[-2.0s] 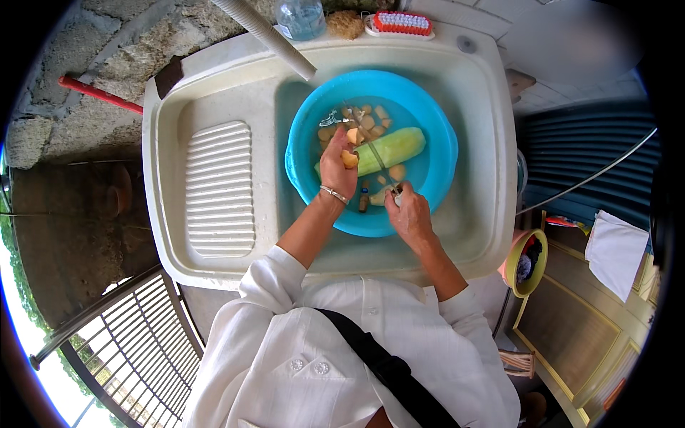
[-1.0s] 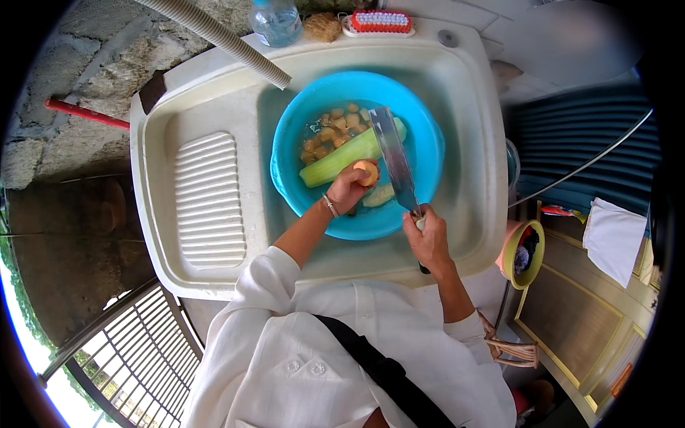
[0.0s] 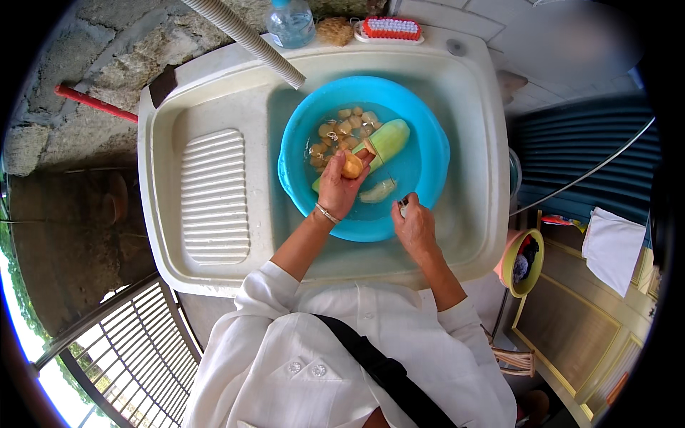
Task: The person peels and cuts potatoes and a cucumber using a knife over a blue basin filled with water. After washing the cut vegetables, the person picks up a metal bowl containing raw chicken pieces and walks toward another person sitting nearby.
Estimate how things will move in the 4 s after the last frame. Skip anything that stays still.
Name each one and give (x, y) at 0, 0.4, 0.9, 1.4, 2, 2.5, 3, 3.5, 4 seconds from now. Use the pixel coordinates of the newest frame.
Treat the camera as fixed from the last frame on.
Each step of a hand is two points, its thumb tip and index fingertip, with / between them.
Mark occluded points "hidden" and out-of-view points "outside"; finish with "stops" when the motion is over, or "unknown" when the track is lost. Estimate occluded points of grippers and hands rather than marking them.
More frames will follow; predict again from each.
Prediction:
steel cleaver: (387, 180) (366, 182) (365, 171) (364, 182) (363, 178) (370, 178) (352, 176) (370, 173) (361, 181)
peeled orange potato: (351, 165) (336, 164) (345, 167) (335, 170) (342, 176) (340, 164) (338, 164) (336, 163) (329, 161)
left hand: (336, 150)/(356, 149) (313, 144)/(339, 148) (330, 145)/(340, 149) (317, 148)/(344, 155) (325, 157)/(346, 164) (317, 146)/(344, 152) (333, 152)/(336, 144) (327, 146)/(344, 147) (309, 140)/(336, 128)
right hand: (394, 204)/(404, 207) (385, 225)/(394, 224) (381, 209)/(394, 211) (382, 224)/(392, 223) (380, 214)/(392, 217) (383, 225)/(392, 224) (372, 212)/(384, 213) (383, 213)/(393, 214) (378, 228)/(387, 227)

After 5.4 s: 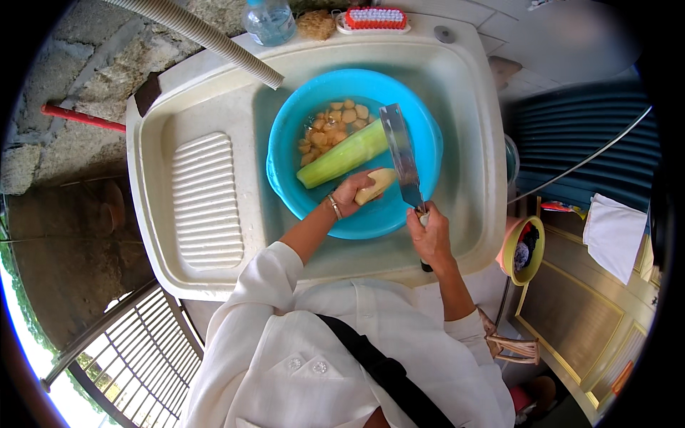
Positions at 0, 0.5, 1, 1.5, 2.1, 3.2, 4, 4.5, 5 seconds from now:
steel cleaver: (405, 169) (378, 177) (384, 171) (385, 170) (368, 169) (372, 176) (372, 171) (370, 172) (357, 171)
long pale peeled potato: (375, 185) (332, 186) (337, 182) (330, 171) (319, 172) (325, 183) (320, 173) (327, 171) (323, 165)
left hand: (375, 181)/(384, 169) (337, 173)/(356, 154) (340, 167)/(352, 144) (331, 167)/(343, 149) (334, 171)/(338, 146) (340, 177)/(339, 152) (335, 181)/(337, 154) (338, 182)/(342, 152) (335, 183)/(334, 143)
right hand: (409, 211)/(416, 216) (396, 228)/(405, 227) (396, 205)/(409, 204) (400, 225)/(408, 227) (384, 222)/(395, 220) (386, 210)/(399, 210) (388, 216)/(398, 214) (384, 213)/(395, 212) (382, 214)/(394, 214)

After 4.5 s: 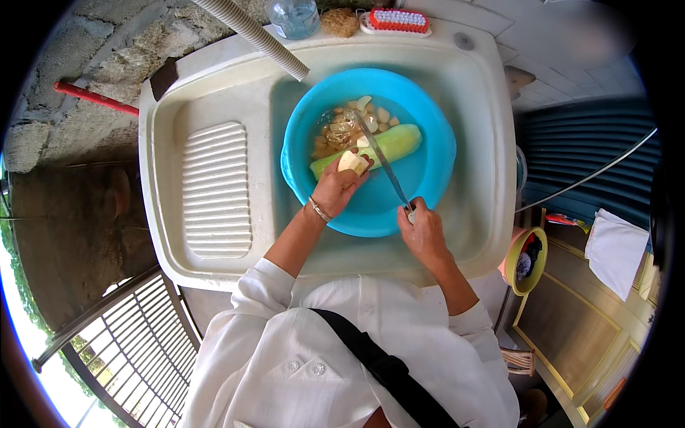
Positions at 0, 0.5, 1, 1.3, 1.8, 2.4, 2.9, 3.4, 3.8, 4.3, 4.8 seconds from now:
steel cleaver: (387, 169) (375, 168) (372, 187) (393, 175) (372, 171) (389, 170) (368, 186) (366, 173) (371, 185) (382, 180) (357, 179)
left hand: (357, 177)/(361, 149) (354, 177)/(354, 139) (357, 186)/(358, 156) (362, 184)/(361, 157) (360, 182)/(364, 155) (343, 181)/(346, 132) (349, 175)/(344, 133) (353, 171)/(349, 137) (353, 184)/(354, 152) (358, 188)/(365, 153) (354, 163)/(351, 142)
right hand: (399, 209)/(410, 209) (397, 211)/(409, 212) (394, 226)/(403, 224) (404, 213)/(414, 214) (394, 213)/(405, 213) (396, 229)/(406, 230) (387, 219)/(398, 219) (384, 212)/(396, 212) (391, 224)/(400, 223) (399, 234)/(408, 232) (383, 217)/(394, 216)

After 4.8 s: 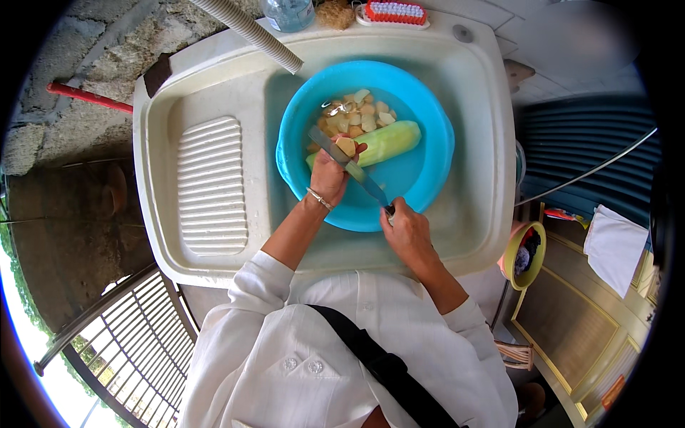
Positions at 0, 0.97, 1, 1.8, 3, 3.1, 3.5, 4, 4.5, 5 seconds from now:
steel cleaver: (356, 172) (417, 156) (417, 157) (393, 144) (194, 170) (197, 170) (198, 154) stops
large peeled cucumber: (369, 148) (369, 148) (369, 148) (369, 148) (355, 166) (356, 168) (354, 149) (358, 136) (350, 149) (280, 142)
pile of potato chunks: (353, 114) (353, 114) (353, 114) (353, 114) (353, 114) (353, 114) (353, 114) (353, 114) (353, 114) (390, 92)
left hand: (353, 156)/(350, 134) (375, 188)/(390, 173) (374, 187)/(389, 172) (367, 164)/(371, 164) (194, 215)/(182, 208) (198, 210)/(185, 202) (332, 166)/(338, 169) (340, 125)/(351, 126) (353, 128)/(361, 134) (299, 120)/(298, 124)
right hand: (382, 212)/(394, 211) (414, 187)/(414, 195) (415, 188)/(415, 196) (406, 193)/(415, 174) (355, 186)/(366, 148) (353, 186)/(365, 149) (354, 139)/(365, 132) (373, 127)/(377, 133) (368, 126)/(373, 126) (382, 136)/(380, 123)

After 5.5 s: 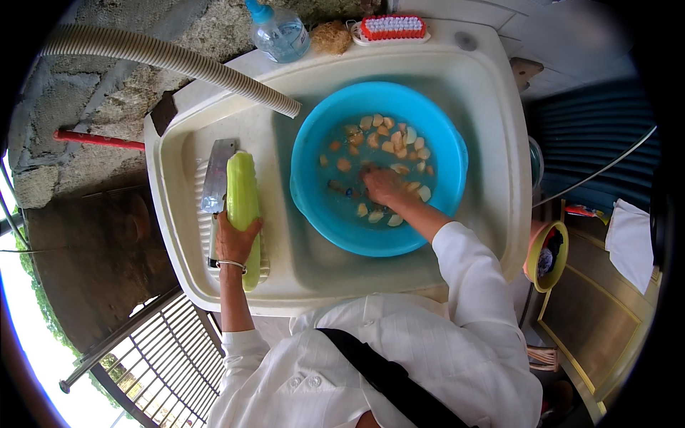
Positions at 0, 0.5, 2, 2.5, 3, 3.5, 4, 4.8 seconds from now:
pile of potato chunks: (383, 155) (377, 173) (374, 180) (375, 172) (377, 201) (379, 194) (375, 191) (384, 183)
left hand: (260, 221)/(230, 208) (341, 186)/(333, 157) (364, 169)/(364, 170) (368, 142)/(363, 126) (375, 172)/(373, 182) (362, 175)/(359, 170) (369, 173)/(361, 166) (367, 144)/(365, 127)
right hand: (366, 190)/(361, 176) (373, 141)/(375, 122) (377, 188)/(374, 171) (374, 145)/(375, 126) (375, 184)/(376, 179) (391, 185)/(388, 166) (382, 179)/(390, 169) (382, 130)/(385, 113)

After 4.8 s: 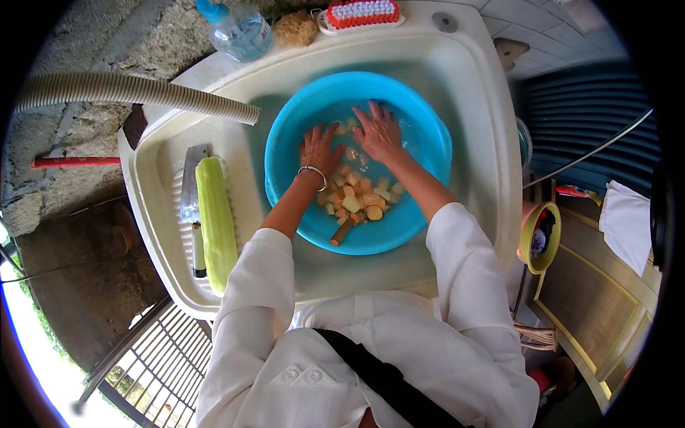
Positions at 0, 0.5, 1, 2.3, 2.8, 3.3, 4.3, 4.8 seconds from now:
blue plastic basin: (359, 163) (359, 163) (359, 163) (359, 187) (357, 197) (359, 195) (364, 196) (354, 202)
pile of potato chunks: (356, 193) (357, 195) (364, 203) (354, 200) (370, 195) (375, 187) (389, 181) (384, 188)
left hand: (340, 146)/(336, 127) (347, 157)/(347, 143) (351, 201)/(354, 182) (329, 260)/(319, 236) (330, 271)/(318, 242) (334, 262)/(326, 237) (344, 255)/(336, 232) (335, 264)/(325, 236)
right hand: (356, 129)/(358, 110) (354, 154)/(354, 142) (369, 189)/(374, 167) (374, 210)/(379, 188) (377, 189)/(386, 162) (370, 184)/(374, 160) (379, 190)/(384, 163) (379, 197)/(383, 167)

